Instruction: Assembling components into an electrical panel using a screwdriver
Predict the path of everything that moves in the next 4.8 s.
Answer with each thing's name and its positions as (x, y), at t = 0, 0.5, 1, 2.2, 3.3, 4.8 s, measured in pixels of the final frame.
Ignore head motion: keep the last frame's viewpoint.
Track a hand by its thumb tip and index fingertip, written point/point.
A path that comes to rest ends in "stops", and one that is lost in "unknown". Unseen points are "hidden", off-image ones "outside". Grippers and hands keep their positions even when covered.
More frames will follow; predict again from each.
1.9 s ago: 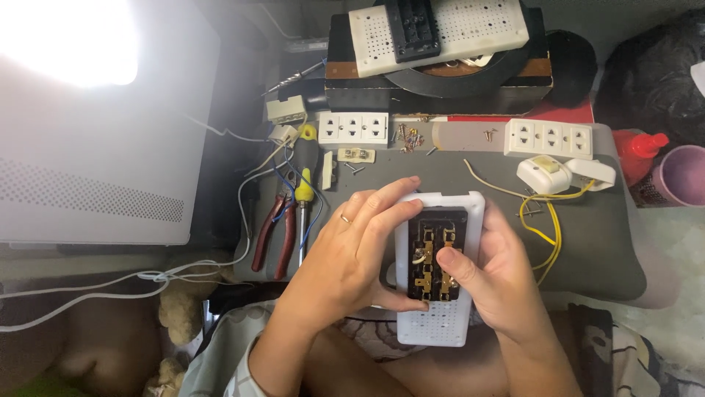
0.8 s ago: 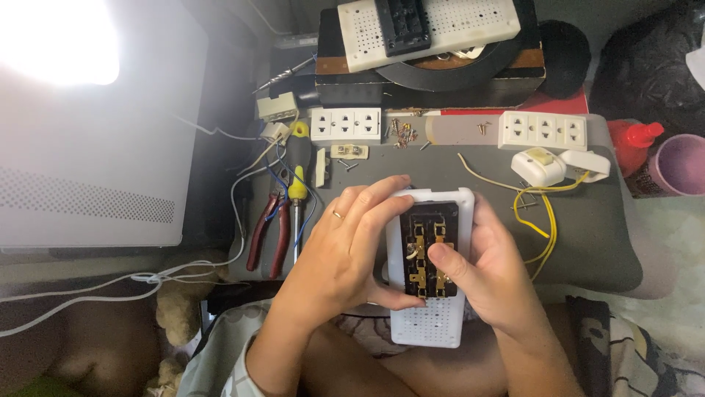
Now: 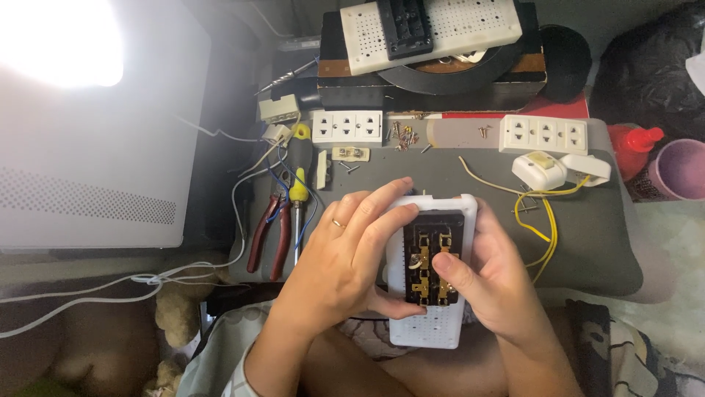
white perforated panel board: (431, 272) (436, 268) (443, 265) (435, 270) (432, 273) (439, 273)
black socket base with brass contacts: (433, 259) (437, 267) (445, 267) (441, 265) (438, 266) (442, 259)
left hand: (427, 304)/(411, 206) (426, 305)/(420, 222) (427, 304)/(411, 216) (425, 309)/(418, 213) (425, 309)/(413, 214) (425, 313)/(423, 205)
right hand: (441, 262)/(443, 201) (443, 275)/(455, 209) (451, 278)/(470, 206) (448, 269)/(455, 200) (447, 270)/(450, 204) (449, 259)/(449, 197)

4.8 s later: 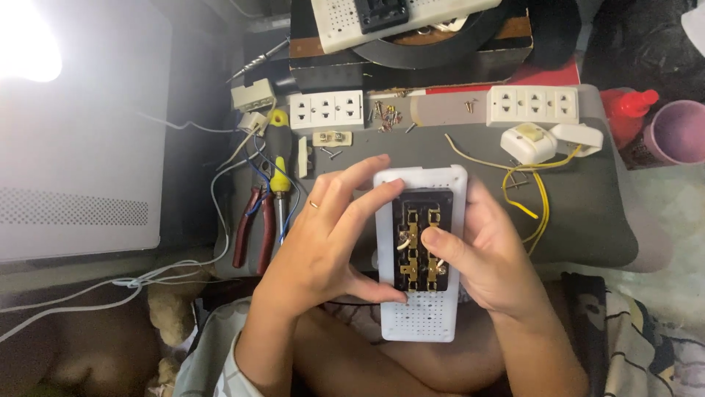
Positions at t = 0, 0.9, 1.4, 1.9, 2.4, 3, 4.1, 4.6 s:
left hand: (408, 296)/(399, 185) (406, 304)/(400, 184) (402, 301)/(400, 186) (406, 301)/(398, 187) (408, 300)/(399, 186) (404, 299)/(394, 190) (400, 299)/(389, 196) (402, 295)/(390, 186)

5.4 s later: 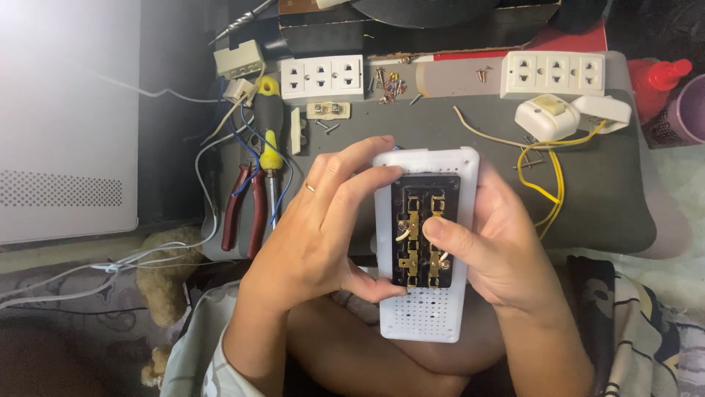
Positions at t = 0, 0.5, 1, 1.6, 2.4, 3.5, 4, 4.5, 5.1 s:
white perforated panel board: (424, 245) (424, 247) (424, 249) (425, 250) (431, 247) (426, 244) (449, 225) (429, 236) (403, 251)
black socket base with brass contacts: (425, 230) (427, 231) (428, 239) (427, 240) (436, 232) (430, 225) (460, 211) (438, 218) (409, 226)
left hand: (406, 286)/(395, 170) (413, 295)/(395, 170) (409, 301)/(395, 178) (411, 295)/(396, 183) (386, 283)/(341, 156) (341, 206)/(338, 173) (365, 212)/(373, 195) (442, 233)/(443, 222) (246, 223)/(233, 206)
right hand: (435, 232)/(433, 161) (437, 228)/(435, 157) (439, 243)/(440, 163) (437, 243)/(442, 165) (445, 233)/(448, 155) (437, 223)/(438, 160) (478, 211)/(476, 150) unknown

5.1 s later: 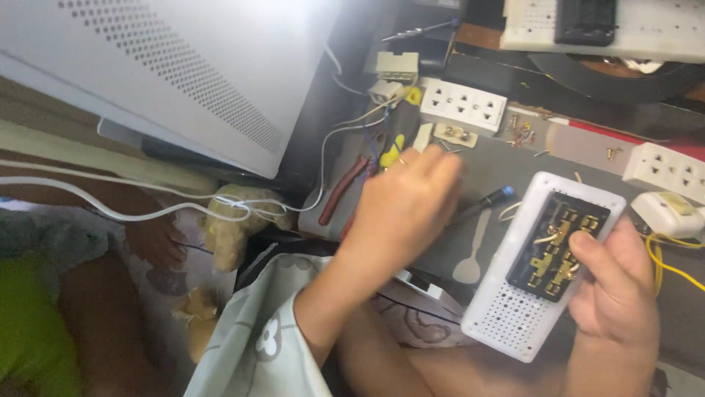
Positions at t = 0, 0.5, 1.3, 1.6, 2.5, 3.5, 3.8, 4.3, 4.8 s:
white perforated panel board: (542, 266) (535, 253) (535, 266) (536, 263) (534, 272) stops
black socket base with brass contacts: (557, 246) (547, 237) (549, 243) (550, 238) (536, 252) (530, 255) stops
small black screwdriver with blue cap: (476, 207) (476, 207) (429, 131) (446, 126) (509, 160) (470, 143) (466, 142) (461, 142) (468, 146)
left hand: (446, 187)/(453, 169) (457, 219)/(462, 195) (429, 139)/(396, 81) (441, 145)/(438, 88) (493, 168)/(497, 155) (460, 162)/(472, 103) (470, 188)/(498, 130) (458, 168)/(469, 152) (468, 175)/(468, 160)
right hand: (578, 245)/(576, 198) (564, 234)/(563, 197) (567, 239)/(561, 196) (566, 234)/(561, 197) (540, 246)/(542, 195) (535, 249)/(536, 197) stops

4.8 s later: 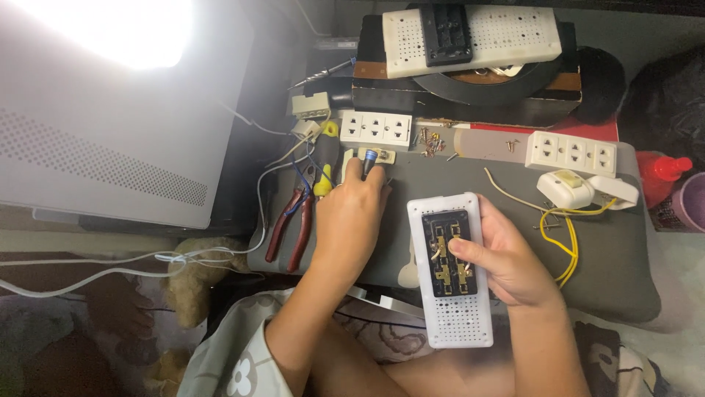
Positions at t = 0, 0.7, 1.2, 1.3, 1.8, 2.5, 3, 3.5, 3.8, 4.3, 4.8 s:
small black screwdriver with blue cap: (367, 169) (386, 191) (395, 192) (398, 192) (396, 187) (379, 213) (388, 217) (401, 224) (400, 221) (404, 224) (409, 224)
small silver screw: hidden (419, 219) (427, 221) (429, 218) (430, 214) (431, 214) (435, 212) (437, 211) (442, 210) (443, 210) (435, 213)
left hand: (379, 193)/(376, 179) (406, 226)/(401, 220) (419, 225)/(411, 216) (422, 223)/(414, 214) (424, 223)/(417, 209) (387, 214)/(350, 190) (397, 223)/(371, 203) (407, 236)/(402, 213) (401, 233)/(390, 228) (399, 242)/(397, 240) (396, 240)/(406, 222)
right hand: (451, 250)/(447, 197) (456, 249)/(462, 202) (454, 259)/(461, 206) (454, 258)/(460, 203) (458, 253)/(462, 198) (457, 247)/(461, 193) (460, 245)/(460, 194) (460, 247)/(471, 190) (464, 247)/(475, 198) (464, 246)/(475, 201) (460, 250)/(465, 202)

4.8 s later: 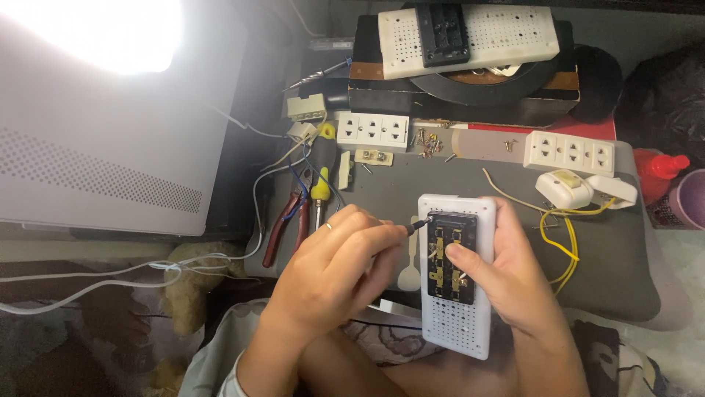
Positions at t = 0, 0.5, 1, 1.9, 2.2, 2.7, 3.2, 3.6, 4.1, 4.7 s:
white perforated panel board: (456, 276) (455, 278) (456, 279) (460, 276) (461, 275) (464, 269) (467, 266) (467, 255) (468, 254) (476, 252)
black socket base with brass contacts: (452, 258) (450, 259) (450, 260) (459, 257) (461, 255) (467, 247) (472, 242) (477, 232) (479, 231) (484, 230)
small black screwdriver with blue cap: (403, 232) (409, 230) (405, 230) (368, 234) (315, 206) (325, 177) (329, 177) (346, 193) (407, 268) (432, 277)
small silver screw: (431, 218) (428, 222) (427, 221) (437, 219) (440, 215) (453, 204) (462, 197) (476, 186) (479, 184) (483, 184)
small silver screw: (368, 169) (368, 169) (368, 169) (368, 169) (368, 169) (368, 169) (365, 174) (394, 184) (473, 272) (485, 276)
left hand: (390, 249)/(399, 231) (400, 258)/(413, 229) (399, 249)/(405, 222) (369, 238)/(361, 218) (323, 197)/(287, 176) (332, 183)/(329, 164) (335, 184)/(327, 159) (345, 190)/(335, 169) (407, 269)/(396, 244) (430, 280)/(425, 259)
right hand: (458, 255)/(462, 206) (455, 254)/(460, 206) (454, 255)/(458, 207) (465, 253)/(465, 194) (468, 250)/(471, 197) (474, 241)/(483, 199) (480, 236)/(491, 194) (489, 225)/(504, 190) (493, 224)/(499, 190) (494, 224)/(505, 188)

